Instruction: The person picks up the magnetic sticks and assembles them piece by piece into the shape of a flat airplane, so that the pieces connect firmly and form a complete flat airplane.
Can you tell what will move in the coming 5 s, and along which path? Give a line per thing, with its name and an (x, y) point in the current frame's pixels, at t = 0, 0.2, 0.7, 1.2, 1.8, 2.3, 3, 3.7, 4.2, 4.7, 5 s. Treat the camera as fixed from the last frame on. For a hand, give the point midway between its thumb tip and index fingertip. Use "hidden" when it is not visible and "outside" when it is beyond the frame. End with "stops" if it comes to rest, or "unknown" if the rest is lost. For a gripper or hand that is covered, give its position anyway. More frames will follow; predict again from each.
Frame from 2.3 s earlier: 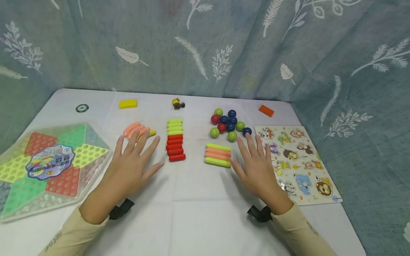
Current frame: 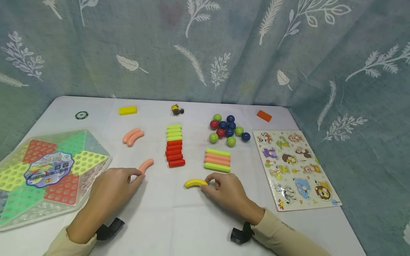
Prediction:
pink curved magnetic stick: (145, 166) (147, 164) (156, 182) (168, 193) (170, 186) (171, 198) (168, 193) (168, 196) (175, 206) (172, 216) (165, 208)
yellow curved magnetic stick: (195, 182) (194, 182) (189, 177) (187, 177) (184, 184) (183, 182) (187, 176) (184, 179) (183, 184) (173, 186) (168, 181)
left hand: (137, 172) (139, 164) (151, 178) (163, 186) (164, 186) (167, 188) (163, 183) (166, 184) (172, 184) (169, 187) (164, 181)
right hand: (195, 184) (192, 181) (186, 179) (184, 179) (181, 178) (178, 187) (184, 177) (182, 179) (182, 181) (179, 182) (178, 169)

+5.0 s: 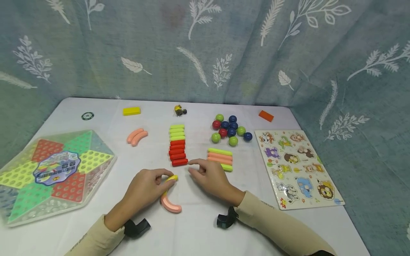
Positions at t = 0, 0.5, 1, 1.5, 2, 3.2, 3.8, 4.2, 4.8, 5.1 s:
pink curved magnetic stick: (168, 206) (165, 202) (163, 205) (161, 207) (162, 206) (160, 208) (161, 207) (160, 206) (160, 206) (156, 203)
short red magnetic stick: (180, 162) (184, 169) (186, 178) (185, 179) (186, 180) (185, 180) (185, 179) stops
green magnetic ball: (233, 141) (233, 141) (233, 141) (233, 141) (233, 141) (234, 142) (213, 162) (201, 177) (199, 180) (197, 180)
right hand: (181, 167) (178, 170) (182, 176) (181, 179) (192, 163) (226, 141) (206, 161) (193, 177) (192, 180) (191, 180)

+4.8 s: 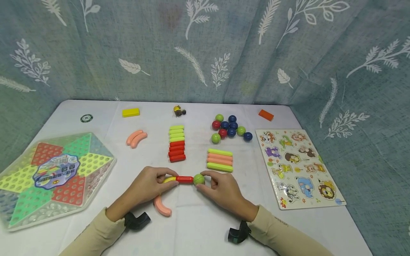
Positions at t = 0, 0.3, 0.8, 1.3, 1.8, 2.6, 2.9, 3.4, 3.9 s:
pink curved magnetic stick: (160, 208) (156, 205) (151, 201) (144, 198) (135, 196) (129, 190) stops
yellow curved magnetic stick: (169, 179) (167, 177) (163, 176) (159, 175) (155, 173) (147, 173) stops
short red magnetic stick: (184, 180) (183, 179) (180, 179) (175, 181) (169, 184) stops
green magnetic ball: (199, 181) (197, 181) (194, 184) (188, 187) (178, 195) (176, 193) stops
short red magnetic stick: (177, 159) (177, 159) (177, 159) (177, 159) (177, 159) (177, 162) (177, 164) (187, 177) (190, 185)
left hand: (170, 181) (169, 179) (159, 178) (155, 177) (152, 174) (147, 172) (147, 172) (147, 172) (165, 186)
right hand: (191, 180) (191, 181) (189, 183) (186, 187) (178, 194) (174, 163) (175, 164) (185, 176) (188, 182)

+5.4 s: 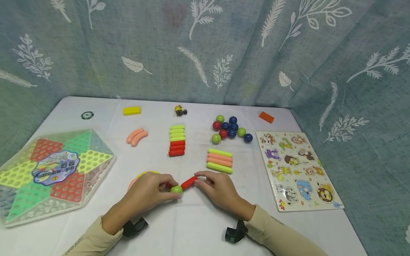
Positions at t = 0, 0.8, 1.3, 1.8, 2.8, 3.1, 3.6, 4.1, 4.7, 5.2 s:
green magnetic ball: (216, 139) (216, 139) (216, 139) (216, 138) (205, 163) (203, 175) (202, 176) (201, 175) (198, 175) (198, 175)
left hand: (171, 193) (171, 193) (171, 193) (171, 193) (171, 193) (171, 193) (172, 193) (171, 192) (176, 178) (184, 179)
right hand: (188, 179) (190, 179) (197, 152) (208, 137) (199, 164) (196, 175) (195, 176) (195, 175) (192, 175) (191, 162)

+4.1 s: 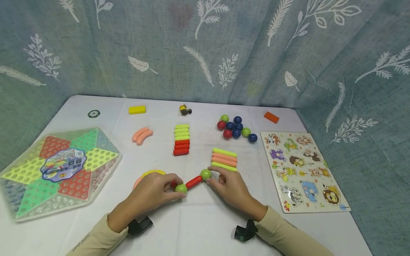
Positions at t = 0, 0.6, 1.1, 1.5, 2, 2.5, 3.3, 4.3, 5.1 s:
pink curved magnetic stick: (143, 135) (143, 135) (143, 135) (143, 135) (142, 135) (147, 137) (210, 144) (218, 175) (218, 174)
left hand: (175, 191) (181, 177) (188, 178) (189, 179) (195, 179) (193, 178) (195, 175) stops
right hand: (199, 174) (196, 174) (196, 161) (164, 134) (139, 135) (147, 138) (208, 149) (216, 179) (216, 178)

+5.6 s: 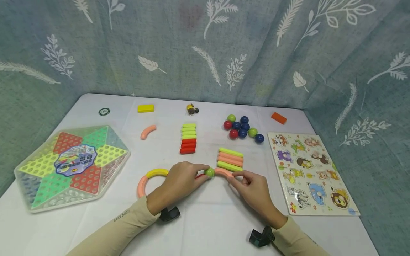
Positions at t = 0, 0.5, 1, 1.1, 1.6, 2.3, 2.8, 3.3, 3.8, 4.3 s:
pink curved magnetic stick: (141, 187) (141, 187) (141, 187) (141, 187) (141, 187) (141, 187) (141, 187) (136, 203) (139, 225) (140, 240)
yellow curved magnetic stick: (158, 172) (158, 172) (158, 172) (158, 172) (158, 172) (158, 172) (158, 172) (152, 183) (150, 200) (143, 213)
short red magnetic stick: (171, 176) (171, 176) (171, 176) (171, 176) (171, 176) (171, 176) (171, 181) (170, 187) (172, 199) (166, 204)
green magnetic ball: hidden hidden hidden hidden hidden hidden (187, 190) (183, 193) (188, 200) (182, 202)
short red magnetic stick: hidden hidden hidden hidden hidden hidden (198, 182) (194, 182) (194, 185) (186, 185)
green magnetic ball: (209, 173) (209, 172) (210, 173) (209, 172) (214, 170) (213, 170) (210, 174) (205, 173) (200, 172) (189, 172)
pink curved magnetic stick: (224, 172) (225, 173) (225, 173) (225, 173) (225, 173) (225, 173) (225, 172) (220, 171) (214, 167) (202, 164)
dark blue magnetic ball: (259, 138) (259, 138) (260, 138) (260, 137) (256, 161) (237, 186) (234, 186) (232, 182) (227, 173) (216, 167)
left hand: (202, 173) (202, 172) (204, 171) (206, 170) (212, 172) (212, 171) (202, 164) (146, 182) (151, 198) (148, 205)
right hand: (223, 177) (250, 145) (252, 136) (252, 137) (248, 160) (229, 187) (226, 186) (224, 182) (220, 173) (208, 167)

